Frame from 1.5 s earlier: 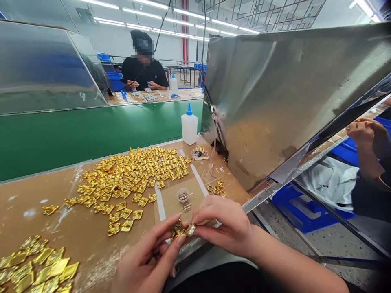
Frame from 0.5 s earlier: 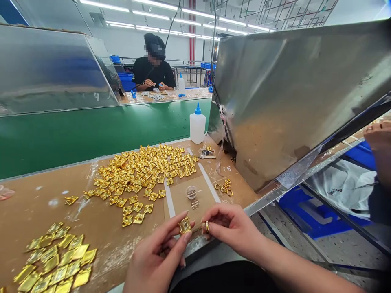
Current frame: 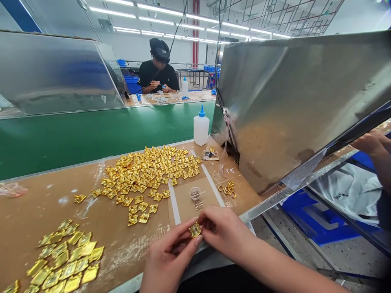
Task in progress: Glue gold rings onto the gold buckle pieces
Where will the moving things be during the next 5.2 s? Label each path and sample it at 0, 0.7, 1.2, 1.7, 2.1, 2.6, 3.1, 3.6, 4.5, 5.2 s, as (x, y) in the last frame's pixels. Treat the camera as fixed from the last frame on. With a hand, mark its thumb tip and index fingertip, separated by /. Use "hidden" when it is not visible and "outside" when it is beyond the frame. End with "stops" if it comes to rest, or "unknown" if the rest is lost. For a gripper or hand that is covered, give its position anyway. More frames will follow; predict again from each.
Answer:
square gold buckle piece: (195, 230) (186, 230) (189, 232) (188, 230) (186, 236) (180, 236) (186, 238) (189, 239) (183, 249) (179, 246)
gold ring: (201, 227) (199, 230) (192, 231) (187, 229) (184, 237) (182, 244) (189, 243) (192, 243) (178, 252) (179, 254)
left hand: (199, 237)/(197, 221) (190, 237)/(188, 220) (189, 239)/(193, 222) (190, 239)/(193, 223) (190, 232)/(192, 227) (181, 241)/(181, 230) (186, 248)/(188, 232) (188, 249)/(194, 235) (189, 246)/(193, 238) (178, 250)/(179, 242)
right hand: (204, 229)/(199, 228) (198, 237)/(198, 227) (194, 231)/(197, 227) (189, 238)/(198, 224) (189, 245)/(189, 226) (186, 268)/(188, 249) (182, 261)/(192, 253) (192, 267)/(195, 253) (187, 264)/(178, 236) (187, 259)/(183, 269)

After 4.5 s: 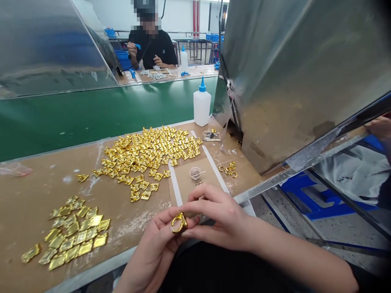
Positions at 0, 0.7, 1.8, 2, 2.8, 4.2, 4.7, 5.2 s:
square gold buckle piece: (181, 222) (176, 220) (175, 231) (168, 223) (171, 219) (179, 233) (163, 214) (152, 202)
gold ring: (177, 225) (177, 227) (177, 237) (164, 228) (166, 223) (178, 230) hidden hidden
left hand: (188, 220)/(192, 213) (176, 223)/(177, 216) (179, 234)/(179, 228) (176, 221)/(168, 222) (176, 217)/(170, 218) (167, 242)/(168, 235) (149, 208)/(155, 204) (88, 210)/(92, 206)
right hand: (185, 236)/(176, 211) (184, 233)/(182, 240) (183, 241)/(183, 250) (181, 242)/(182, 252) (185, 231)/(181, 213) (178, 254)/(175, 232) (209, 178)/(210, 175) (201, 176)/(210, 181)

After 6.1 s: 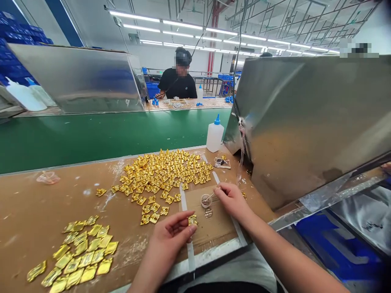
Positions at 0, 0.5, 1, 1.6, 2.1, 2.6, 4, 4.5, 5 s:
square gold buckle piece: (192, 220) (197, 219) (198, 221) (198, 221) (198, 222) (198, 221) (198, 221) (198, 222) (207, 235)
gold ring: hidden hidden hidden hidden hidden hidden hidden (233, 196) (226, 248)
thin glue applicator stick: (210, 195) (211, 198) (205, 215) (205, 217) (210, 199) (207, 219) (211, 198) stops
left hand: (197, 226)/(195, 213) (203, 224)/(196, 214) (202, 226)/(198, 216) (203, 226)/(198, 217) (202, 225)/(198, 217) (203, 226)/(198, 217) (203, 226)/(196, 217) (204, 228)/(196, 217) (210, 244)/(206, 228)
right hand: (212, 189)/(221, 198) (213, 194)/(223, 204) (209, 207)/(219, 221) (208, 211)/(219, 223) (211, 198)/(222, 209) (210, 212)/(223, 222) (246, 197)/(247, 203) (232, 200)/(234, 202) (232, 252)/(225, 253)

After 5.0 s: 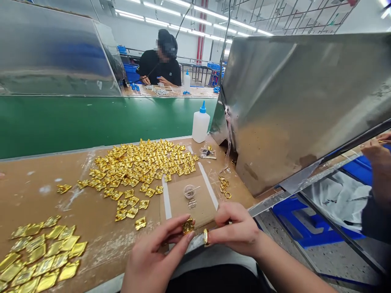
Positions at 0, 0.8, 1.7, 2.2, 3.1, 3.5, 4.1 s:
square gold buckle piece: (188, 225) (190, 229) (191, 251) (190, 255) (189, 260) (191, 263) (190, 252)
gold ring: (206, 237) (203, 245) (197, 250) (196, 258) (193, 260) (194, 264) (193, 251)
left hand: (190, 234)/(187, 219) (191, 240)/(190, 221) (197, 262)/(205, 247) (195, 267)/(203, 271) (187, 273)/(187, 287) (186, 276)/(181, 292) (188, 262)/(203, 251)
right hand: (211, 240)/(205, 242) (210, 254)/(204, 252) (208, 246)/(206, 249) (204, 252)/(204, 255) (205, 259)/(205, 259) (204, 262)/(208, 262) (199, 260)/(203, 261)

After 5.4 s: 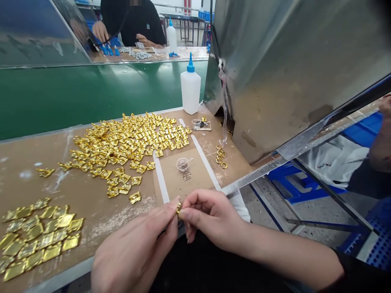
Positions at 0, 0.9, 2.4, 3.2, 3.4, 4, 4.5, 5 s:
square gold buckle piece: (178, 209) (150, 218) (176, 216) (180, 221) (180, 235) (112, 213) (124, 204) (124, 204)
gold ring: (180, 212) (141, 223) (174, 211) (178, 219) (178, 231) hidden hidden hidden
left hand: (171, 227)/(180, 211) (154, 217)/(148, 211) (175, 225)/(169, 213) (175, 234)/(170, 221) (177, 240)/(178, 217) (116, 223)/(116, 208) (63, 216)/(65, 217) (98, 204)/(103, 201)
right hand: (176, 217)/(183, 218) (188, 210)/(188, 225) (180, 220)/(175, 214) (185, 222)/(176, 221) (187, 232)/(175, 230) (199, 176)/(196, 179) (193, 161)/(201, 166) (183, 160)/(191, 165)

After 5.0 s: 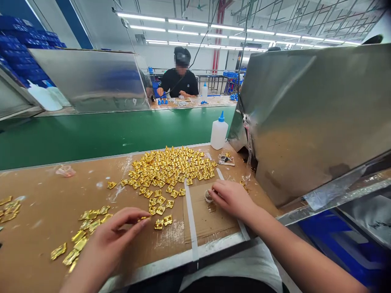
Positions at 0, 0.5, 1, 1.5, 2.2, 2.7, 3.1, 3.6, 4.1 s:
square gold buckle piece: (144, 218) (202, 217) (203, 216) (204, 217) (204, 217) (203, 215) (202, 215) (203, 215) (224, 228)
gold ring: hidden hidden hidden hidden hidden hidden hidden (250, 202) (244, 213)
thin glue applicator stick: (216, 193) (217, 193) (213, 209) (211, 210) (212, 213) (217, 194) (214, 196) stops
left hand: (149, 219)/(148, 217) (207, 219)/(205, 213) (209, 221)/(201, 204) (208, 222)/(201, 206) (207, 221)/(201, 206) (207, 220)/(201, 207) (205, 219)/(199, 209) (209, 219)/(200, 208) (226, 235)/(224, 216)
right hand: (211, 191)/(217, 197) (220, 185)/(228, 195) (217, 202)/(225, 215) (214, 204)/(222, 216) (215, 207)/(225, 218) (219, 194)/(223, 205) (244, 187)/(242, 189) (250, 206)/(252, 208) (249, 215)/(246, 221)

